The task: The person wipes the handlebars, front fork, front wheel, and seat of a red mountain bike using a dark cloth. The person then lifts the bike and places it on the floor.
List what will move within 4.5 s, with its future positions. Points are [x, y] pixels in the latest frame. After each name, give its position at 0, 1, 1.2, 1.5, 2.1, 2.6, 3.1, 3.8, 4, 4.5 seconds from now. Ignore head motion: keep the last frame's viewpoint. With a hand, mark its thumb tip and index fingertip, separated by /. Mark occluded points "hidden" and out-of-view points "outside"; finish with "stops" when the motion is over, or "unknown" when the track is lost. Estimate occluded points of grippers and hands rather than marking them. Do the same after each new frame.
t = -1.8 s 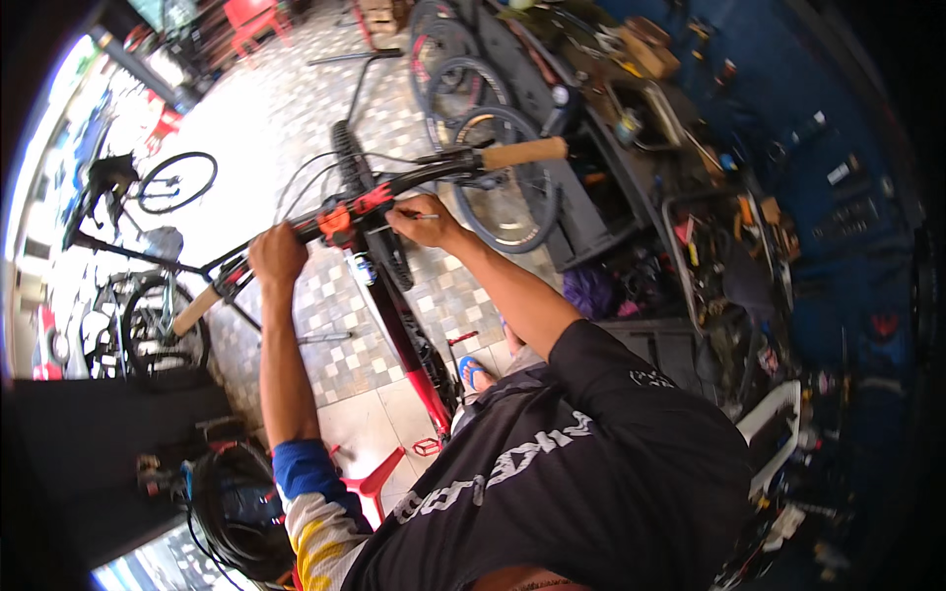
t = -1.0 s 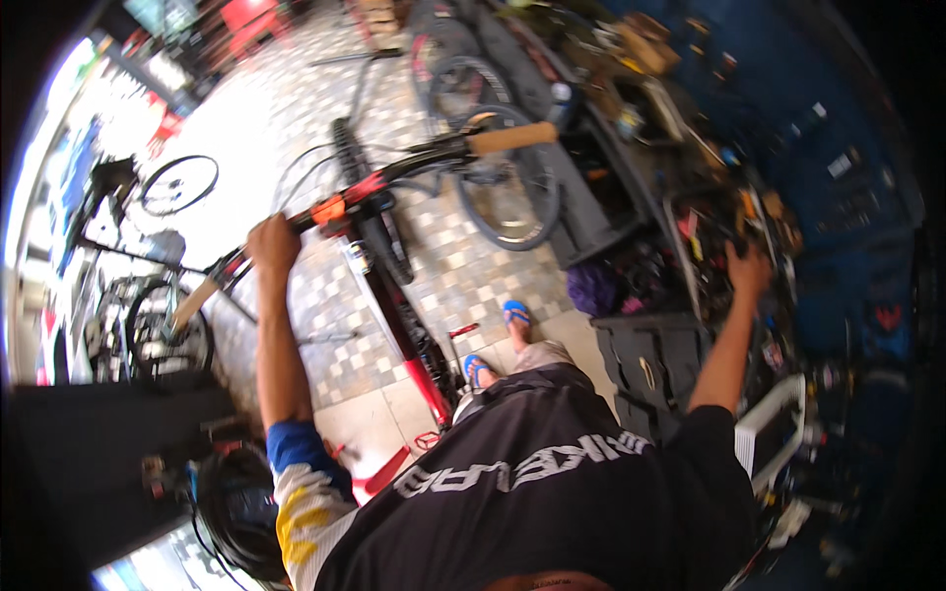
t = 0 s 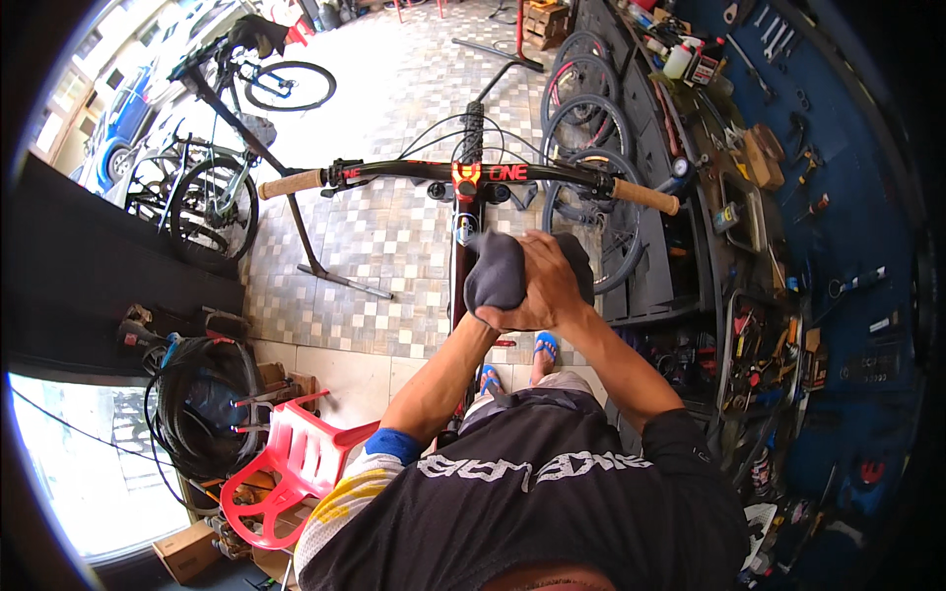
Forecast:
dark cloth: [510, 270] [544, 172] [576, 182] [522, 198] [561, 194] [411, 189] [369, 184] [424, 293] [475, 285] [456, 325]
left hand: [529, 243]/[561, 246] [314, 198]/[298, 164] [315, 187]/[304, 179] [314, 186]/[306, 181] [321, 207]/[305, 174] [366, 136]/[350, 163] [354, 143]/[346, 166] [448, 251]/[484, 227] [499, 292]/[496, 266] [422, 290]/[485, 287]
right hand: [482, 306]/[499, 239] [540, 205]/[544, 151] [513, 174]/[515, 162] [497, 200]/[502, 188] [570, 185]/[559, 159] [416, 200]/[422, 156] [405, 195]/[393, 152] [424, 299]/[423, 269] [471, 258]/[459, 257] [457, 346]/[447, 309]

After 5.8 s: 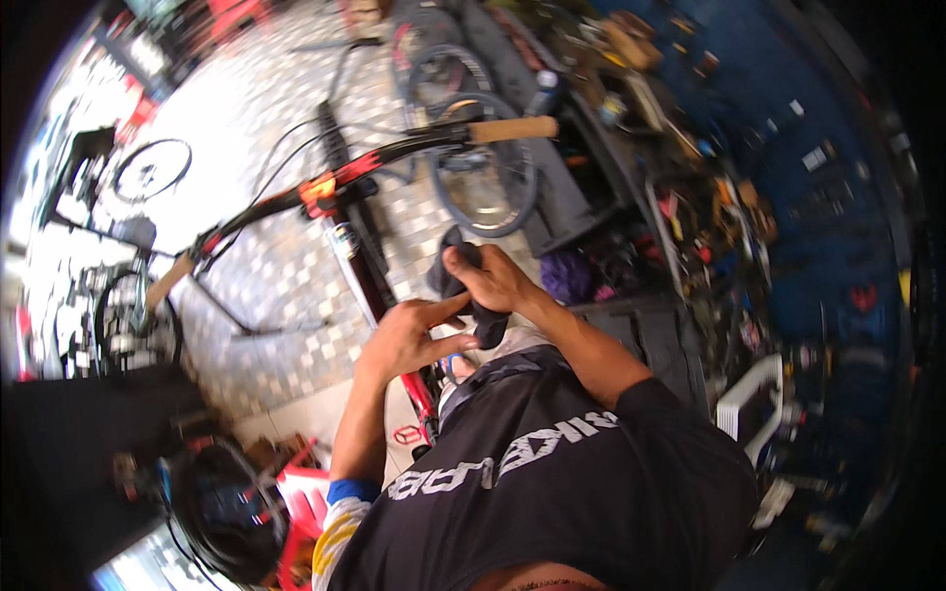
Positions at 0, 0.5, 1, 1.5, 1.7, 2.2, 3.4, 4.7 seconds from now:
red mountain bike: [355, 254] [355, 254] [358, 261] [342, 234] [341, 237] [343, 264] stops
dark cloth: [466, 284] [698, 217] hidden hidden hidden hidden hidden hidden
left hand: [474, 345]/[469, 304] [229, 241]/[207, 221] [211, 285]/[199, 262] [200, 251]/[197, 246] [198, 254]/[195, 245] [195, 280]/[187, 270] [198, 276]/[190, 273] [197, 269]/[191, 256]
right hand: [443, 256]/[460, 279] [681, 193]/[710, 176] [492, 98]/[501, 94] [477, 67]/[484, 72] [472, 69]/[481, 72] [489, 110]/[498, 110] [495, 102]/[505, 104] [485, 90]/[502, 95]

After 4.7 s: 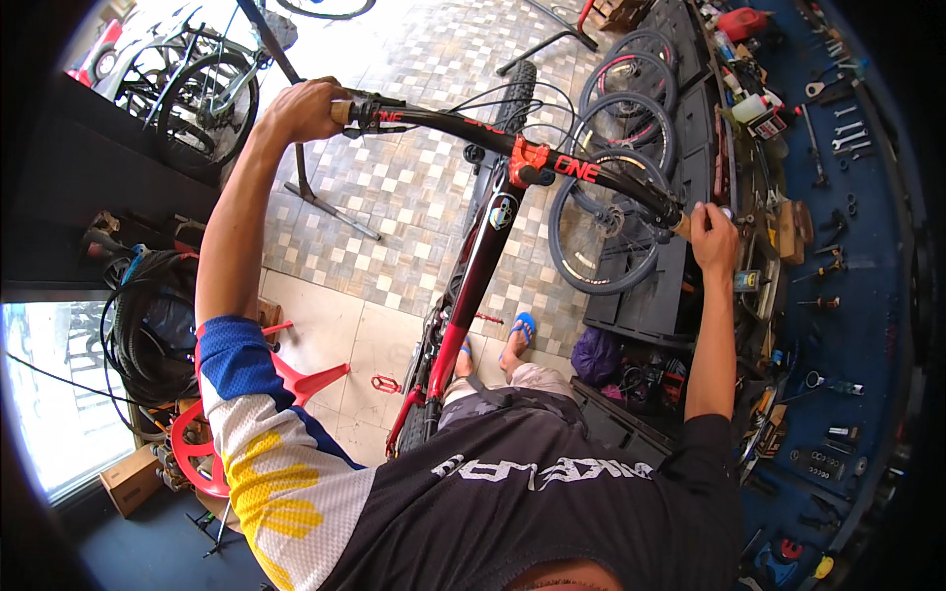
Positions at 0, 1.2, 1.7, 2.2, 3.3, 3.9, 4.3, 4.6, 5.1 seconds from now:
red mountain bike: [495, 232] [494, 240] [506, 199] [508, 203] [517, 206] [499, 222] [499, 229] [481, 260] [476, 245]
left hand: [340, 121]/[342, 103] [327, 127]/[337, 110] [346, 94]/[350, 81] [357, 86]/[365, 61] [373, 89]/[377, 63] [348, 106]/[353, 79] [345, 107]/[350, 81] [323, 140]/[331, 118] [321, 136]/[324, 123]
right hand: [699, 204]/[704, 216] [679, 217]/[681, 228] [679, 175]/[681, 196] [693, 179]/[688, 189] [701, 178]/[700, 184] [697, 188]/[696, 193] [699, 194]/[701, 195] [694, 220]/[694, 222] [689, 202]/[682, 207]

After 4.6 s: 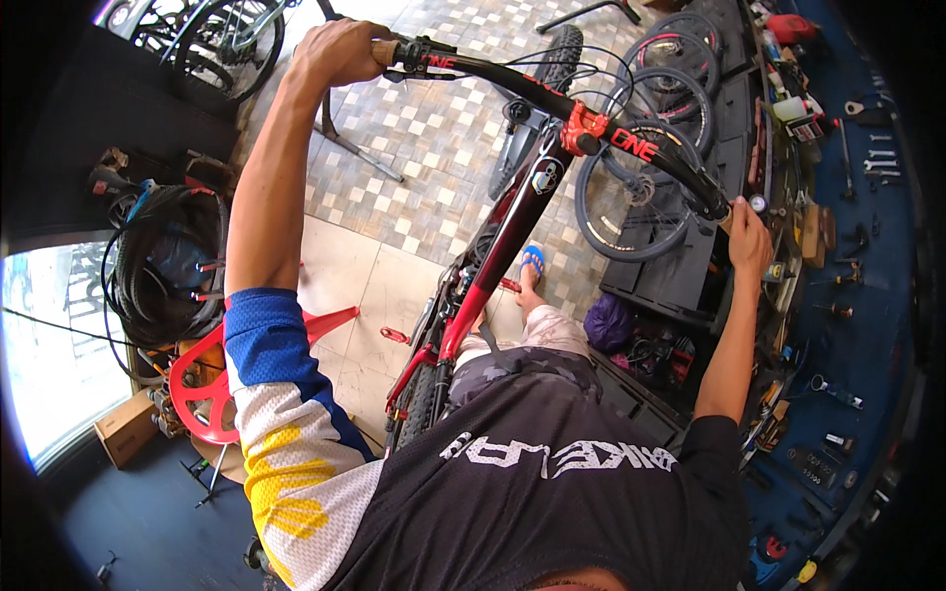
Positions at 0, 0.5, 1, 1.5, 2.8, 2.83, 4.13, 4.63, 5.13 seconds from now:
red mountain bike: [534, 201] [530, 185] [539, 159] [538, 187] [489, 172] [488, 171] [551, 181] [561, 189] [559, 189]
three-way hex wrench: hidden hidden hidden hidden [745, 411] [741, 415] [783, 275] [474, 41] [459, 37]
left hand: [376, 59]/[385, 40] [373, 56]/[377, 44] [387, 36]/[389, 25] [381, 48]/[385, 38] [360, 36]/[364, 28] [359, 35]/[362, 27] [401, 40]/[405, 30] [406, 54]/[405, 48] [409, 54]/[406, 48]
right hand: [740, 198]/[737, 201] [738, 180]/[728, 184] [735, 154]/[734, 162] [708, 231]/[717, 201] [745, 402]/[751, 400] [740, 404]/[746, 401] [783, 279]/[793, 257] [490, 49]/[468, 22] [474, 48]/[458, 27]

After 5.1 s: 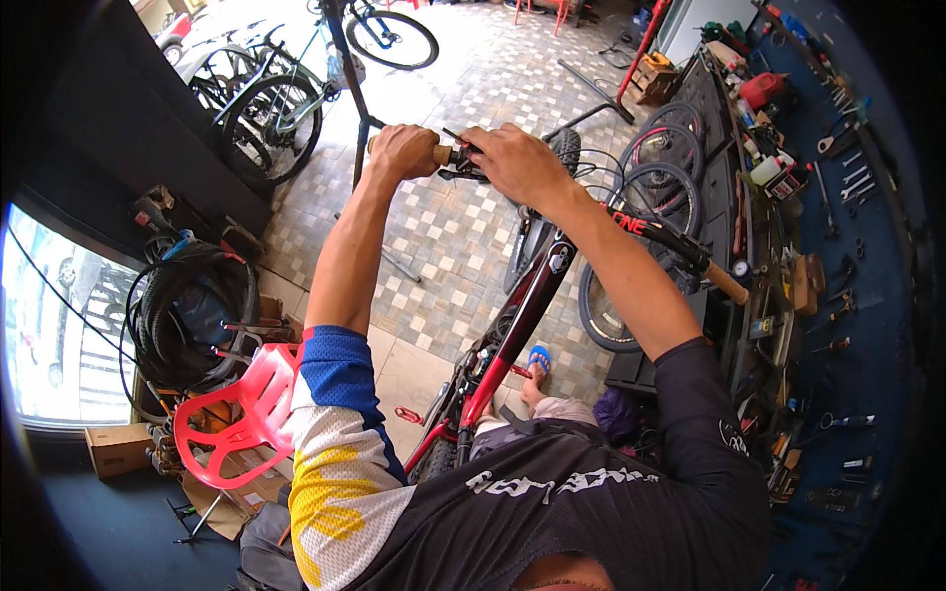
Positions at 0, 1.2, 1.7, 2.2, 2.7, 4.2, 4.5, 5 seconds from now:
three-way hex wrench: [467, 146] [463, 169] [456, 173] [445, 178] [453, 174] [445, 186] stops
right hand: [478, 155]/[466, 138] [458, 184]/[474, 165] [451, 181]/[452, 177] [416, 196]/[426, 190] [418, 198]/[435, 183] [437, 180]/[429, 184] [432, 200]/[431, 183] [436, 200]/[432, 182]

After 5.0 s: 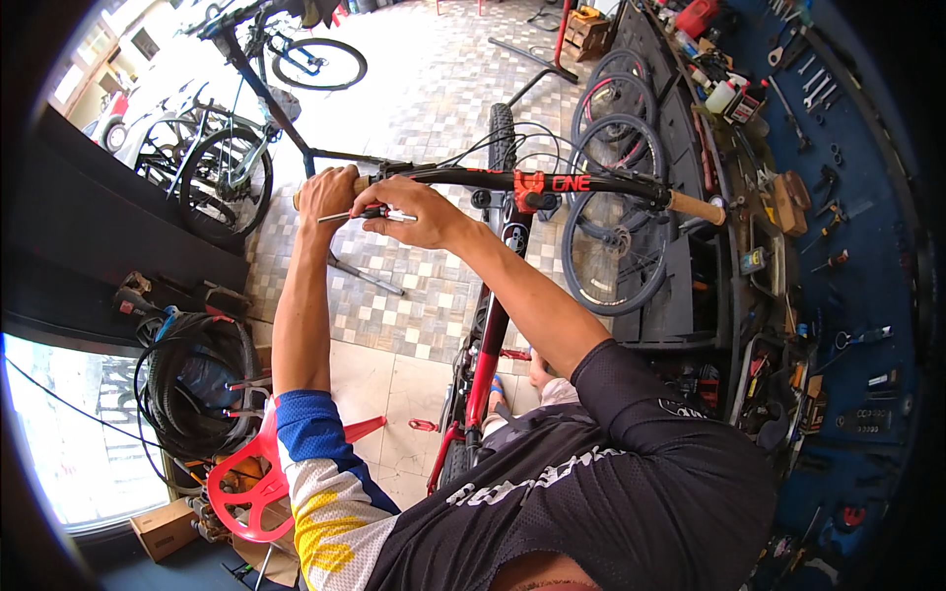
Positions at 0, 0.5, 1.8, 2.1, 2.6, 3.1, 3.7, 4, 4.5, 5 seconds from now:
red mountain bike: [513, 251] [513, 254] [514, 252] [514, 251] [514, 250] [509, 240] [509, 243] [505, 273] [505, 268] [503, 280]
right hand: [367, 230]/[358, 214] [370, 232]/[360, 217] [371, 232]/[363, 218] [372, 235]/[364, 218] [371, 233]/[364, 218] [378, 222]/[344, 218] [389, 225]/[357, 214] [384, 225]/[356, 212] [382, 233]/[377, 217] [373, 224]/[380, 217]

